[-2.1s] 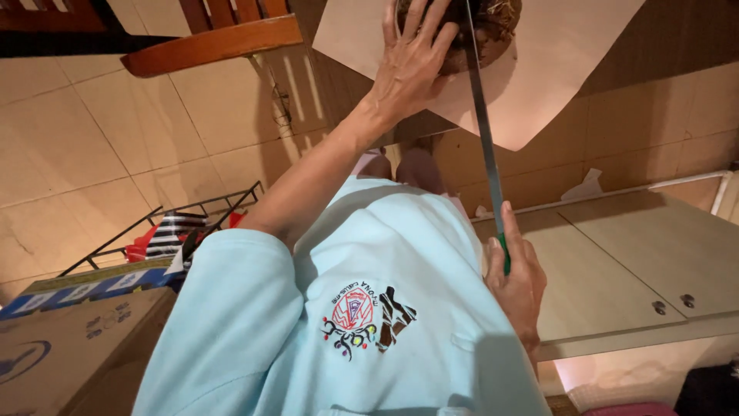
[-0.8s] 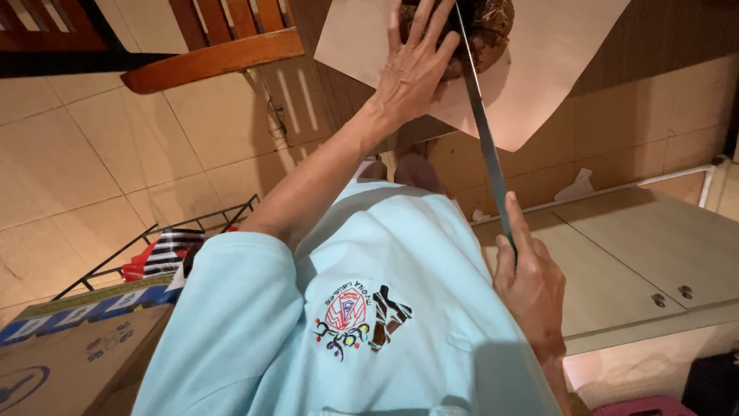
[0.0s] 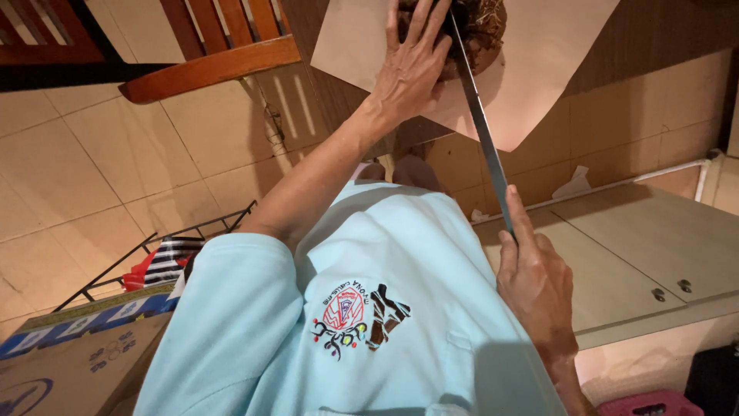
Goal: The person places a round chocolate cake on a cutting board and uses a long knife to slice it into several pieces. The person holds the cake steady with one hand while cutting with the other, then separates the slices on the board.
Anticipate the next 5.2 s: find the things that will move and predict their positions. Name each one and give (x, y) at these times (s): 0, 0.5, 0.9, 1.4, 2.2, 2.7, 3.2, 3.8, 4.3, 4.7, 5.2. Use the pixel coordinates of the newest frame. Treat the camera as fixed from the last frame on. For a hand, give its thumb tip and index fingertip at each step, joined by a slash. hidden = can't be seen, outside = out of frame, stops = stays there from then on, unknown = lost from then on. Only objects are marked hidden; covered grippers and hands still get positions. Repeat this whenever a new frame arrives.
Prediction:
long knife with green handle: (486, 141) (486, 140) (484, 140) (477, 137) (479, 138) (476, 140) (477, 138) (475, 139) (472, 135) (464, 132) (464, 133)
left hand: (430, 79)/(439, 44) (430, 79)/(440, 46) (430, 78)/(440, 43) (431, 79)/(439, 45) (433, 80)/(440, 45) (432, 76)/(440, 45) (438, 61)/(440, 46) (432, 72)/(441, 48) (439, 82)/(441, 47) (445, 84)/(450, 31) (465, 87)/(471, 30)
right hand: (505, 239)/(512, 190) (505, 238)/(512, 188) (499, 234)/(507, 186) (487, 228)/(497, 183) (490, 233)/(500, 187) (485, 230)/(496, 186) (488, 233)/(495, 185) (483, 225)/(492, 183) (480, 219)/(490, 180) (468, 206)/(478, 173) (469, 207)/(477, 173)

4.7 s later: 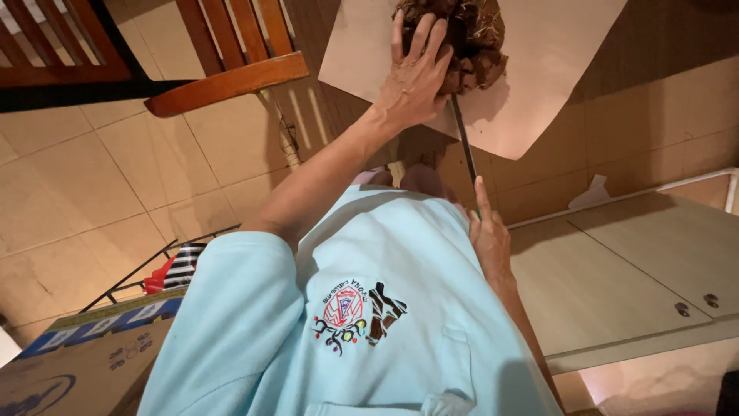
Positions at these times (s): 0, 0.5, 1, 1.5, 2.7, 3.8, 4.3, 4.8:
long knife with green handle: (465, 143) (465, 144) (475, 154) (502, 180) (552, 155) stops
chocolate cake slice: hidden hidden hidden hidden (490, 58) (504, 52) (573, 5) (551, 15)
left hand: (444, 97)/(448, 48) (464, 100)/(467, 46) (469, 91)/(463, 48) (465, 98)/(461, 47) (444, 90)/(461, 47) (477, 90)/(495, 65) (563, 16)/outside (542, 32)/outside
right hand: (470, 216)/(479, 183) (472, 217)/(479, 183) (488, 227)/(494, 194) (536, 249)/(542, 222) (628, 217)/(625, 198) (627, 210)/(623, 191) (619, 206)/(615, 187) (618, 205)/(613, 186)

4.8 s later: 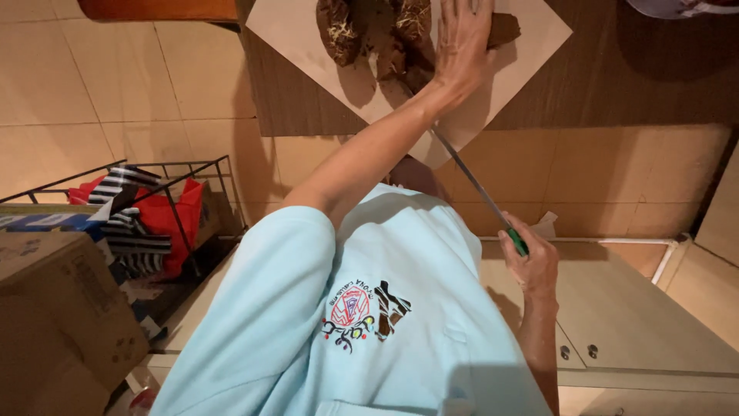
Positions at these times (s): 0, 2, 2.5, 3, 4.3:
long knife with green handle: (464, 170) (463, 162) (472, 172) (517, 181) (470, 144)
chocolate cake slice: hidden hidden hidden (428, 81) (397, 54)
chocolate cake slice: hidden hidden hidden (414, 89) (379, 61)
right hand: (503, 235)/(505, 216) (505, 229)/(511, 211) (517, 238)/(520, 218) (552, 248)/(550, 241) (516, 243)/(529, 205)

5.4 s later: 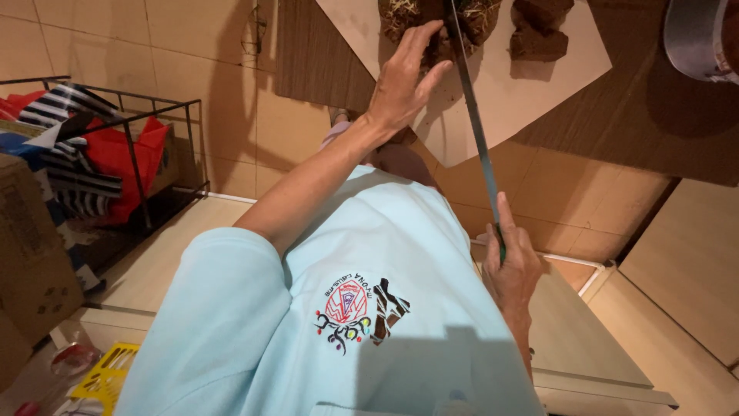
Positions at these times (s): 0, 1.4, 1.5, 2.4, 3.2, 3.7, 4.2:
right hand: (497, 225)/(503, 200) (521, 248)/(520, 194) (519, 243)/(518, 190) (516, 230)/(518, 180) (516, 227)/(516, 175) (505, 212)/(509, 169) (496, 202)/(501, 164)

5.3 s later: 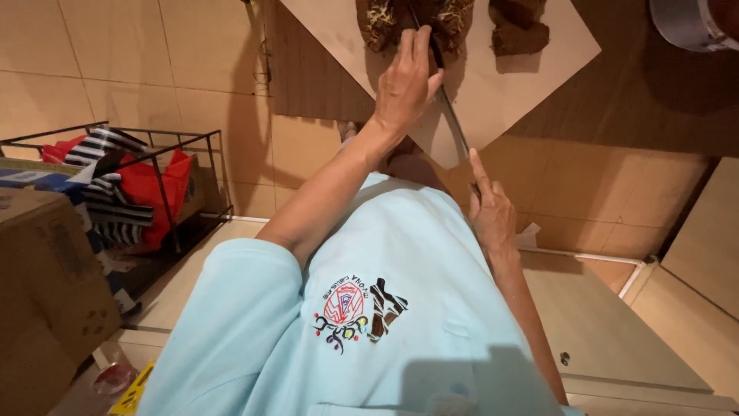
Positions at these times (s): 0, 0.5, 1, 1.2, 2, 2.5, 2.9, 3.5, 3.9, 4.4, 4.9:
long knife with green handle: (454, 120) (479, 149) (525, 189) (563, 179) (592, 156) (598, 124) (525, 87) (507, 79) (502, 81) (451, 93) (418, 95)
chocolate cake slice: (442, 49) (442, 49) (453, 72) (482, 80) (518, 74) (510, 74) stops
chocolate cake slice: (432, 58) (430, 61) (441, 77) hidden hidden hidden (469, 71) stops
left hand: (442, 70)/(429, 30) (435, 71)/(428, 36) (435, 85)/(442, 48) (450, 84)/(474, 61) (477, 62)/(504, 41) (471, 63)/(495, 46) (313, 46)/outside outside outside/(387, 0) (377, 59)/(376, 8) (383, 72)/(365, 31)
right hand: (474, 190)/(474, 157) (517, 241)/(518, 209) (556, 264)/(575, 239) (568, 257)/(593, 239) (565, 244)/(592, 227) (561, 227)/(588, 207) (514, 200)/(540, 173) (483, 178)/(508, 153) (475, 181)/(500, 161) (465, 193)/(480, 166) (457, 193)/(456, 165)

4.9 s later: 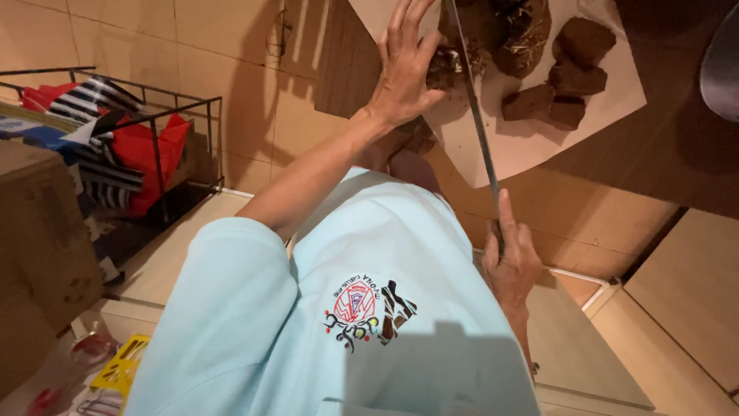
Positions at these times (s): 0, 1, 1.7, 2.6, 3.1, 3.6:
left hand: (455, 97)/(438, 47) (432, 86)/(446, 44) (439, 85)/(447, 51) (444, 87)/(450, 49) stops
right hand: (498, 223)/(506, 199) (499, 218)/(503, 192) (506, 231)/(507, 190) (507, 232)/(510, 182) (508, 239)/(512, 178) (500, 220)/(507, 166)

